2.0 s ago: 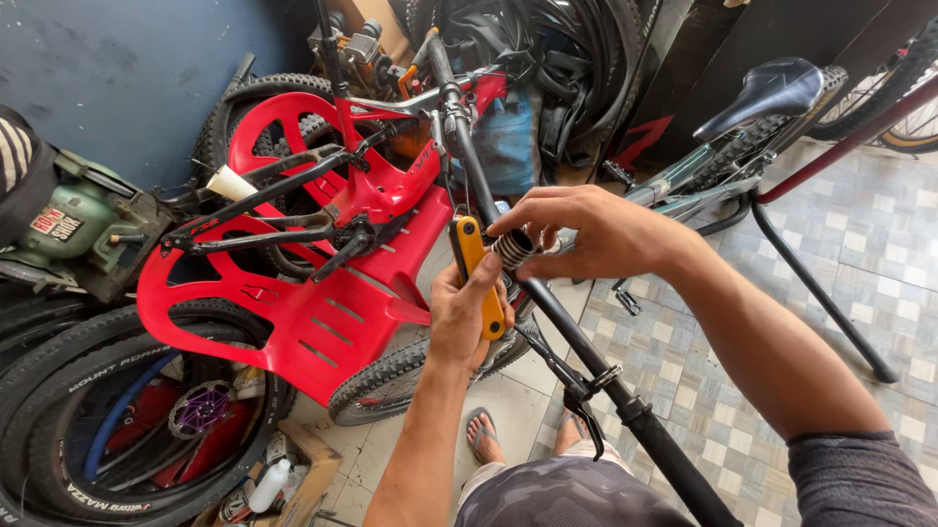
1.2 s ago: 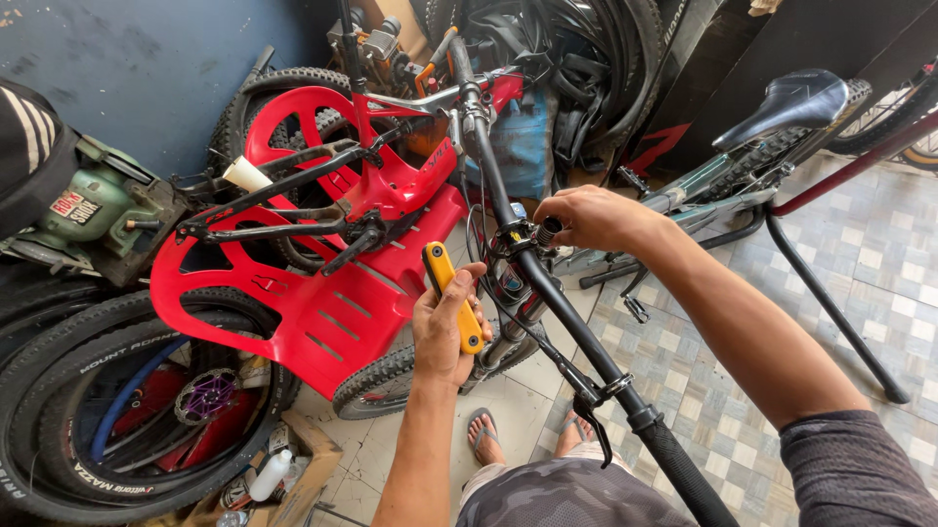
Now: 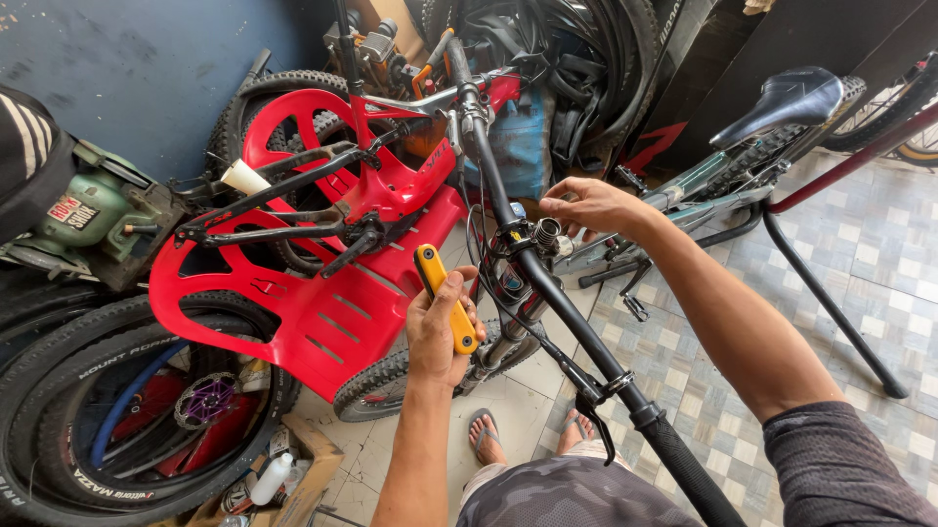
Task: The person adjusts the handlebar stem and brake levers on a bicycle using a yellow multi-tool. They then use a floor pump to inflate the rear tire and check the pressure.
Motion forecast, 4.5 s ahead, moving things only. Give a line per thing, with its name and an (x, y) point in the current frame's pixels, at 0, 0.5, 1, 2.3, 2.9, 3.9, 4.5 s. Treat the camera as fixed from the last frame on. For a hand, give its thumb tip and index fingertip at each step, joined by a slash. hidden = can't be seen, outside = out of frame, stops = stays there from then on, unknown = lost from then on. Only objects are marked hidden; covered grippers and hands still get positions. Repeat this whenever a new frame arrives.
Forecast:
yellow folding multi-tool: (446, 297) (500, 235) (609, 178) (644, 170) (622, 156) (603, 181) (596, 179)
grey-green mountain bike with black handlebar: (586, 249) (586, 249) (586, 249) (586, 249) (622, 220) (633, 204) (618, 213)
silver headset top cap: hidden hidden hidden (597, 180) (591, 171) (585, 207) hidden
left hand: (453, 275)/(471, 271) (525, 226)/(524, 230) (546, 198)/(561, 180) (580, 182)/(596, 155) (562, 188)/(554, 179) (572, 174)/(559, 166) (603, 201)/(579, 194)
right hand: (543, 202)/(549, 202) (556, 175)/(537, 183) (641, 138)/(607, 148) (607, 176)/(595, 168) (597, 165)/(583, 163) (591, 201)/(576, 202) (586, 201)/(584, 198)

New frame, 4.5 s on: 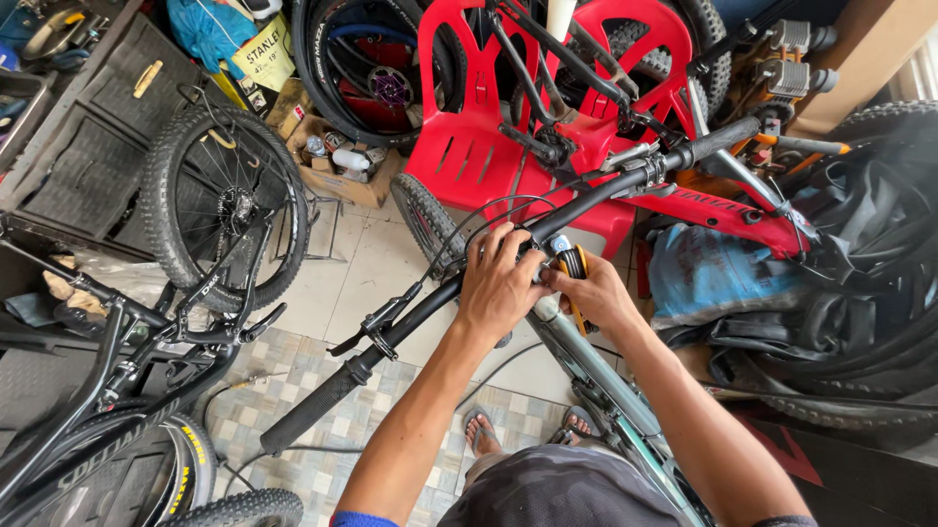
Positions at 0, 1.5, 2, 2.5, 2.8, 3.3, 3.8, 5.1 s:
yellow folding multi-tool: (573, 281) (607, 290) (598, 281) (601, 249) (604, 269) (586, 274) (665, 233) hidden
grey-green mountain bike with black handlebar: (557, 325) (558, 322) (567, 340) (565, 330) (569, 326) (577, 327) (586, 326) (610, 328)
silver headset top cap: hidden (546, 266) (542, 271) (538, 276) (547, 273) hidden hidden (571, 267)
left hand: (547, 290)/(539, 256) (545, 275)/(537, 264) (584, 291)/(563, 282) (560, 273)/(551, 268) (553, 283)/(562, 268) (577, 276)/(578, 267) (579, 271)/(573, 266) (577, 285)/(532, 263)
right hand: (545, 275)/(552, 275) (625, 240)/(586, 243) (594, 255)/(592, 227) (583, 265)/(589, 234) (618, 298)/(594, 251) (617, 278)/(604, 263) (618, 276)/(614, 258) (623, 281)/(602, 263)

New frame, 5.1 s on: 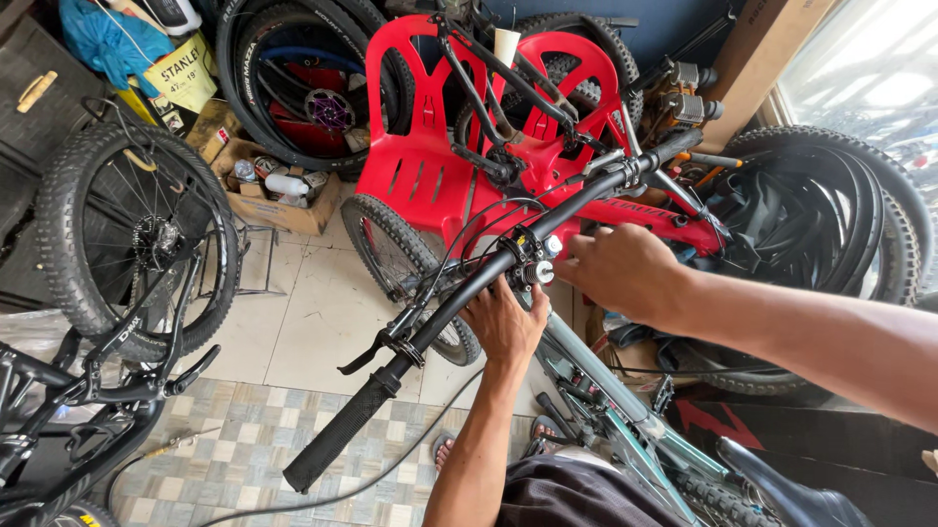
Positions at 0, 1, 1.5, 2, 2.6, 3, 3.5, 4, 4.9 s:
yellow folding multi-tool: hidden (583, 280) (577, 274) (579, 270) (616, 242) (641, 223) hidden hidden (572, 269)
right hand: (590, 282)/(569, 265) (601, 306)/(597, 253) (587, 306)/(582, 243) (588, 299)/(593, 246) (586, 273)/(556, 243) (584, 266)/(571, 246) (585, 277)/(581, 261) (581, 271)/(555, 249) (594, 287)/(566, 233)

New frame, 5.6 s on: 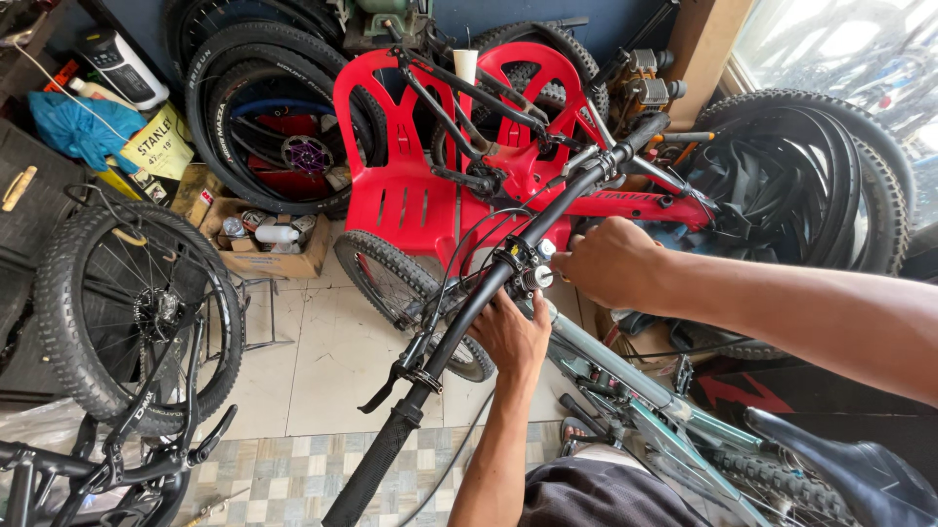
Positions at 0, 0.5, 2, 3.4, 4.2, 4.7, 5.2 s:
yellow folding multi-tool: hidden hidden (586, 272) (604, 272) (591, 244) (581, 224) (593, 277)
grey-green mountain bike with black handlebar: (564, 328) (562, 325) (557, 329) (543, 317) (547, 314) (538, 322) (543, 327)
left hand: (539, 294)/(495, 277) (538, 292)/(494, 274) (549, 320)/(499, 283) (410, 404)/(354, 368) (410, 400)/(361, 357) (404, 399)/(373, 354) (403, 399)/(374, 354)
right hand: (578, 278)/(560, 259) (586, 278)/(565, 254) (573, 299)/(575, 246) (572, 253)/(607, 279) (609, 248)/(588, 236) (593, 260)/(599, 234) (617, 274)/(616, 247)

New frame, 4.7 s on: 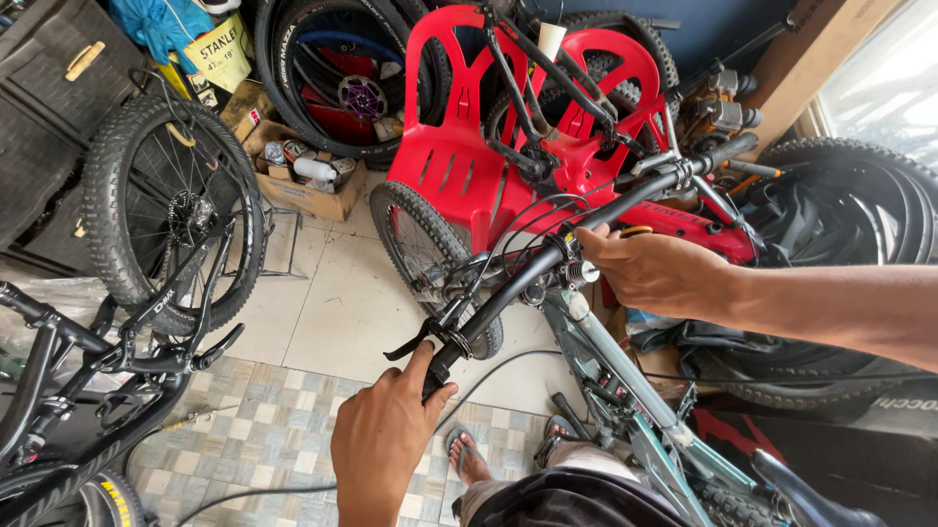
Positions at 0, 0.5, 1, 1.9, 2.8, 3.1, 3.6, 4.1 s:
yellow folding multi-tool: (633, 233) (637, 284) (640, 264) (633, 251) (624, 271) (736, 145) (694, 105) (702, 93)
grey-green mountain bike with black handlebar: (588, 322) (593, 328) (589, 332) (597, 307) (575, 308) (578, 319) (574, 339) (589, 341)
left hand: (455, 388)/(423, 344) (454, 388)/(424, 343) (452, 393)/(423, 349) (453, 394)/(419, 350) (438, 410)/(393, 372) (413, 426)/(377, 412) (389, 445)/(349, 397) (391, 439)/(370, 415)
right hand: (642, 267)/(651, 243) (661, 283)/(661, 257) (643, 288)/(636, 259) (615, 283)/(648, 259) (606, 280)/(648, 287) (711, 155)/(701, 158) (694, 128)/(710, 106) (689, 105)/(700, 89)

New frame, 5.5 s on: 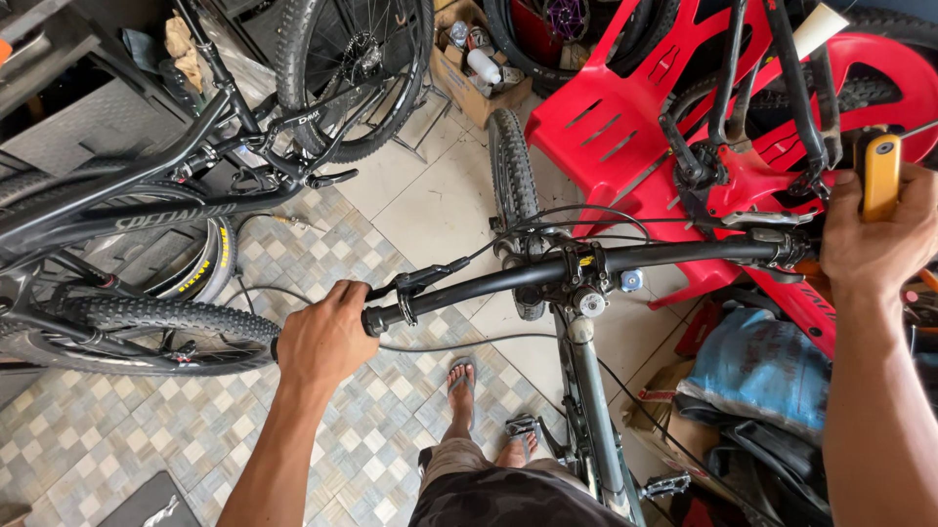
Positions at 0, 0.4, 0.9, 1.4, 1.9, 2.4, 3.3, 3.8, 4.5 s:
yellow folding multi-tool: (879, 176) (876, 169) (736, 340) (682, 342) (638, 344) (647, 328) stops
grey-green mountain bike with black handlebar: (585, 351) (583, 354) (581, 348) (583, 343) (580, 342) (578, 338) (576, 337) stops
left hand: (364, 319)/(358, 299) (367, 318)/(360, 299) (372, 305)/(362, 292) (372, 298)/(364, 287) (371, 304)/(365, 291) (365, 303)/(356, 291) (360, 306)/(354, 293) stops
right hand: (851, 202)/(874, 197) (853, 195)/(880, 182) (787, 267)/(790, 278) (573, 291)/(621, 269) (574, 297)/(605, 240) (592, 281)/(593, 242) (588, 280)/(581, 250) stops

